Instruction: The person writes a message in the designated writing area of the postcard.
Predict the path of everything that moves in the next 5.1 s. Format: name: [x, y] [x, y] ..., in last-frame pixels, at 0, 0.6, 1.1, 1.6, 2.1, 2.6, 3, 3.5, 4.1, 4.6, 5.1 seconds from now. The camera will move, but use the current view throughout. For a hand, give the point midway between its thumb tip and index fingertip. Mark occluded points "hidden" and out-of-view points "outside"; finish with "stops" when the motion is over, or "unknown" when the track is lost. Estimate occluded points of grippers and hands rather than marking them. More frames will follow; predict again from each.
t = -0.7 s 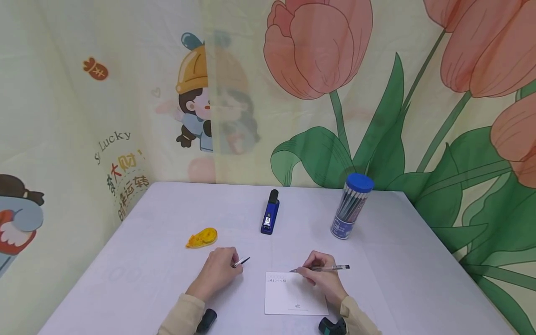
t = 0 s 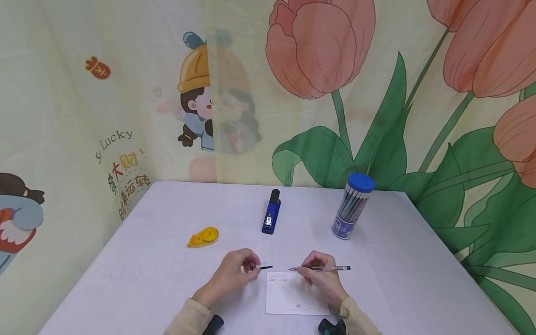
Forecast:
clear gel pen with black grip: [321, 269] [317, 269] [313, 271] [311, 272] [310, 274] [309, 274] [307, 273] [302, 270] [299, 266] stops
clear pen cap with black clip: [262, 267] [272, 271] [277, 272] [278, 274] [280, 275] [280, 276] [280, 274] [276, 271] [274, 269] [275, 271] [278, 276]
left hand: [258, 268] [269, 272] [274, 275] [277, 277] [280, 279] [281, 279] [280, 276] [275, 273] [273, 271] [274, 274] [277, 279]

